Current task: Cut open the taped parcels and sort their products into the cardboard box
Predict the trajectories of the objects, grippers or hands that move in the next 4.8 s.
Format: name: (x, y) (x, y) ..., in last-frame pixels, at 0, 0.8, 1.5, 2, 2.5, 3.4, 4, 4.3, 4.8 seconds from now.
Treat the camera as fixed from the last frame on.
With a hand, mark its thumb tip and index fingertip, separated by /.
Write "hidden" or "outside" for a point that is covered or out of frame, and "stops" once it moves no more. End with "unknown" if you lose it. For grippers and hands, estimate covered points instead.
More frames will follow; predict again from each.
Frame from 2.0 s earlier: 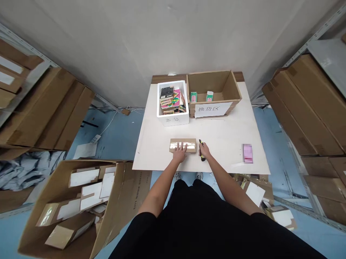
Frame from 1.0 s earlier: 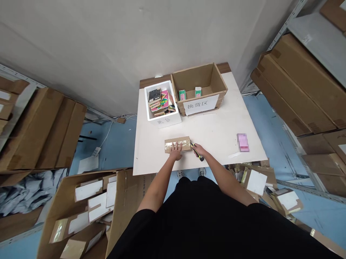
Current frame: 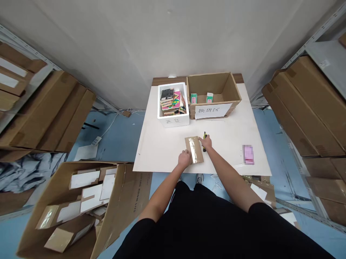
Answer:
small taped cardboard parcel: (194, 150) (190, 145) (190, 144) (190, 144) (190, 144) (189, 145) (182, 148) (179, 147) (182, 146)
black and yellow utility knife: (200, 149) (206, 139) (209, 151) (209, 152) (211, 157) (220, 155) stops
left hand: (190, 157)/(191, 151) (195, 152)/(189, 142) (193, 151)/(189, 142) (193, 151)/(190, 142) (193, 151)/(190, 142) (186, 147)/(179, 140) (176, 146)/(176, 147) (171, 146)/(173, 151) (174, 149)/(178, 147)

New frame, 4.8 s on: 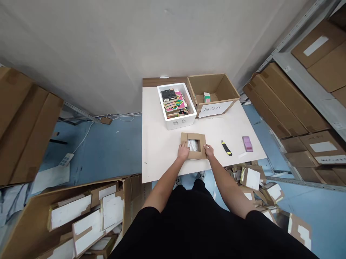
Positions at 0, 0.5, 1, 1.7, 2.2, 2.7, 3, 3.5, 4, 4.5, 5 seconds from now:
small taped cardboard parcel: (193, 146) (190, 150) (191, 148) (191, 148) (191, 148) (190, 147) (190, 148) (192, 148) (187, 149) (170, 149) (171, 149)
green and white product box: hidden hidden hidden hidden (190, 144) (190, 140) (190, 142) (192, 142) (191, 137) (195, 140) (199, 143)
left hand: (187, 150)/(189, 147) (192, 165)/(191, 158) (193, 164)/(192, 161) (193, 163)/(193, 161) (193, 163)/(192, 161) (189, 163)/(190, 160) (189, 163)/(189, 160) (190, 162)/(191, 160) (185, 162)/(185, 161) (168, 164)/(168, 164) (193, 148)/(195, 142)

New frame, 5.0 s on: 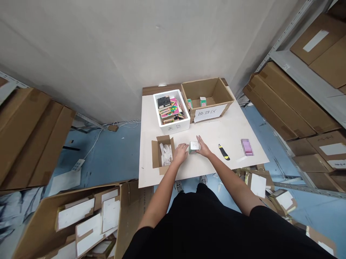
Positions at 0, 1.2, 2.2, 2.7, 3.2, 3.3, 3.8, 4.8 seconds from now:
pink bottle with silver cap: hidden hidden (192, 147) (193, 147) (196, 137) (197, 134) (194, 129) (196, 122)
left hand: (186, 154)/(188, 147) (193, 150)/(193, 145) (191, 151)/(193, 141) (194, 153)/(194, 143) (195, 155)/(193, 143) (193, 154)/(190, 139) (204, 127)/(186, 105) (203, 117)/(181, 94)
right hand: (196, 152)/(195, 138) (193, 153)/(194, 143) (196, 148)/(197, 138) (192, 151)/(193, 146) (198, 135)/(201, 130) (201, 130)/(204, 124) (197, 124)/(197, 114) (195, 138)/(209, 112)

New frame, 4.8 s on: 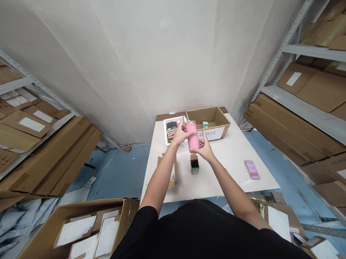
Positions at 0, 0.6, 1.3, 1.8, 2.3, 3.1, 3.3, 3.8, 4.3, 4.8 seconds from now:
green and white product box: (195, 165) (195, 165) (194, 169) (193, 167) (193, 167) (195, 169) (195, 169) (195, 164) (201, 135) (201, 122)
pink bottle with silver cap: (192, 137) (195, 141) (193, 157) (193, 167) hidden hidden hidden hidden hidden hidden
left hand: (196, 132)/(182, 116) (198, 137)/(192, 126) (193, 156)/(191, 146) (195, 171)/(195, 163) (193, 168)/(191, 161) (192, 172)/(193, 167) (193, 172)/(192, 164) (193, 164)/(192, 157) (204, 134)/(199, 127) (191, 115)/(186, 107)
right hand: (191, 149)/(204, 130) (193, 151)/(204, 136) (197, 160)/(198, 168) (196, 161)/(197, 169) (194, 170)/(194, 167) (196, 170)/(195, 168) (196, 171)/(197, 166) (197, 162)/(198, 156) (207, 132)/(207, 126) (204, 115)/(205, 108)

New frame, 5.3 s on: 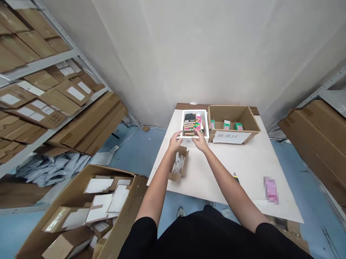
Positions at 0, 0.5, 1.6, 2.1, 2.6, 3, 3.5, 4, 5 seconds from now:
small taped cardboard parcel: (178, 163) (178, 166) outside outside hidden hidden hidden hidden hidden
cardboard parcel with shiny tape and white label: (119, 198) (119, 198) (119, 198) (119, 198) (119, 198) (119, 198) (119, 198) (121, 202) (95, 204)
left hand: (182, 141)/(183, 132) (172, 183)/(173, 175) outside outside (208, 213)/(213, 201) (111, 220)/(109, 206) (98, 224)/(93, 216) (122, 211)/(120, 208) (91, 220)/(86, 214)
right hand: (192, 139)/(192, 129) (178, 182)/(179, 172) outside outside (226, 215)/(226, 201) (124, 209)/(118, 200) (104, 203)/(97, 197) (124, 192)/(120, 187) (106, 199)/(102, 193)

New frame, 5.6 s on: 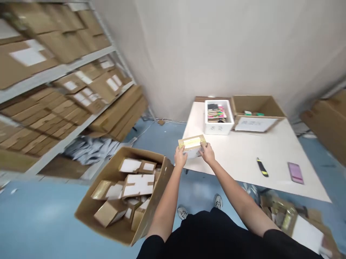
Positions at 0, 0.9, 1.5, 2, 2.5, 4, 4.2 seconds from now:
black and yellow utility knife: (262, 168) (262, 168) (262, 163) (247, 154) (234, 145) (247, 145) (253, 152)
cardboard parcel with shiny tape and white label: (192, 146) (227, 151) (232, 146) (232, 146) (232, 146) (234, 149) (234, 148)
left hand: (186, 154)/(184, 146) (232, 159)/(223, 152) (232, 154)/(225, 141) (231, 154)/(227, 142) (233, 155)/(229, 142) (236, 156)/(231, 149) (239, 154)/(237, 148)
right hand: (200, 151)/(200, 143) (237, 159)/(234, 149) (259, 165)/(261, 158) unknown

